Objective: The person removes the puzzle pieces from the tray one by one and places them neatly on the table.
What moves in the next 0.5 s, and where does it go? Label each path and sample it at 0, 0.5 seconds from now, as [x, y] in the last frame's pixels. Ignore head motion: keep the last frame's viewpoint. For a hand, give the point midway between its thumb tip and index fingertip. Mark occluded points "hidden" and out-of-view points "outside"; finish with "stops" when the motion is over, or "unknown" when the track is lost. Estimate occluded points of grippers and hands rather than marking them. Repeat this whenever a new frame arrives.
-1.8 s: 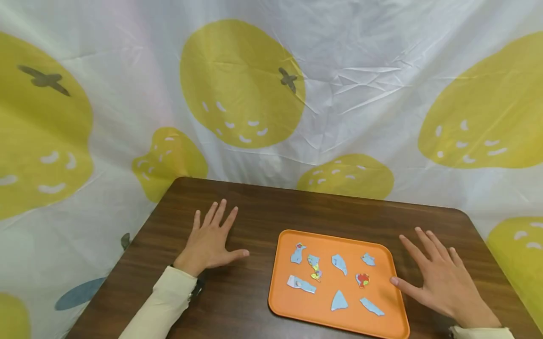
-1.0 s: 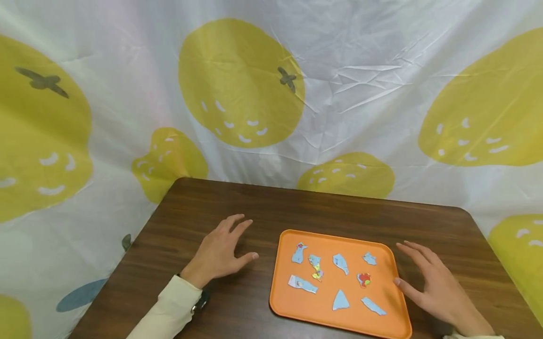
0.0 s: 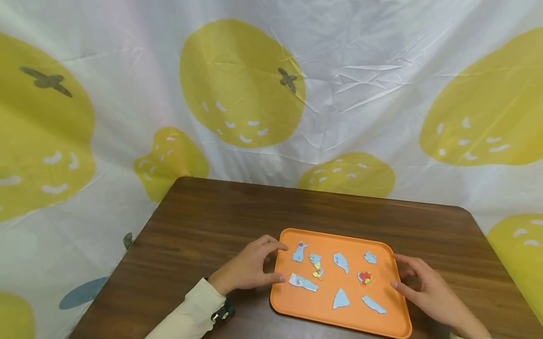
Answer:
left hand: [289, 258] [299, 270]

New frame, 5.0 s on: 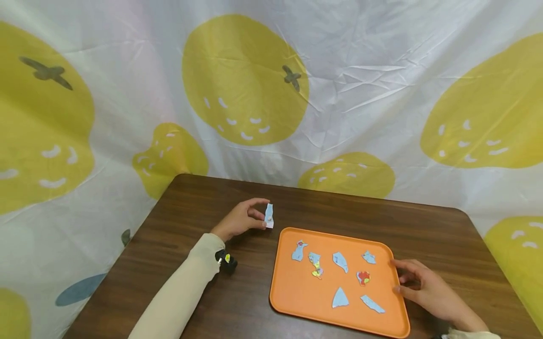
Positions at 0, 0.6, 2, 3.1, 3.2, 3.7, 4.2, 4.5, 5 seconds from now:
left hand: [271, 211] [274, 208] [275, 206] [306, 244] [306, 244] [305, 244] [304, 248] [308, 250] [306, 252]

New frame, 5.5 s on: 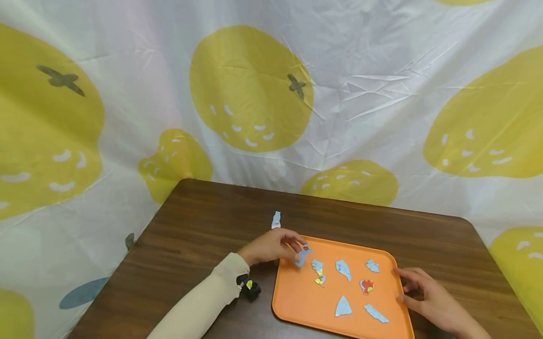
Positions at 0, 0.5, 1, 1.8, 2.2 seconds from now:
light blue puzzle piece with small red spot: [302, 256] [288, 234] [273, 225] [264, 215] [262, 217]
left hand: [305, 248] [291, 226] [275, 220] [265, 210] [265, 212]

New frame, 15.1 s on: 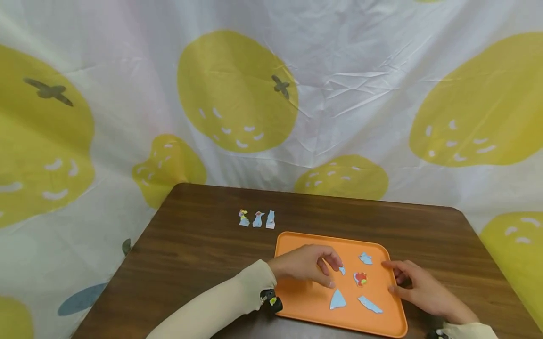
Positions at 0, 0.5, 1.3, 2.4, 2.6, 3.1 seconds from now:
triangular light blue puzzle piece: [338, 300] [338, 300] [335, 301] [340, 269] [333, 262] [313, 244]
left hand: [336, 270] [342, 282] [341, 289] [338, 261] [331, 256] [314, 237]

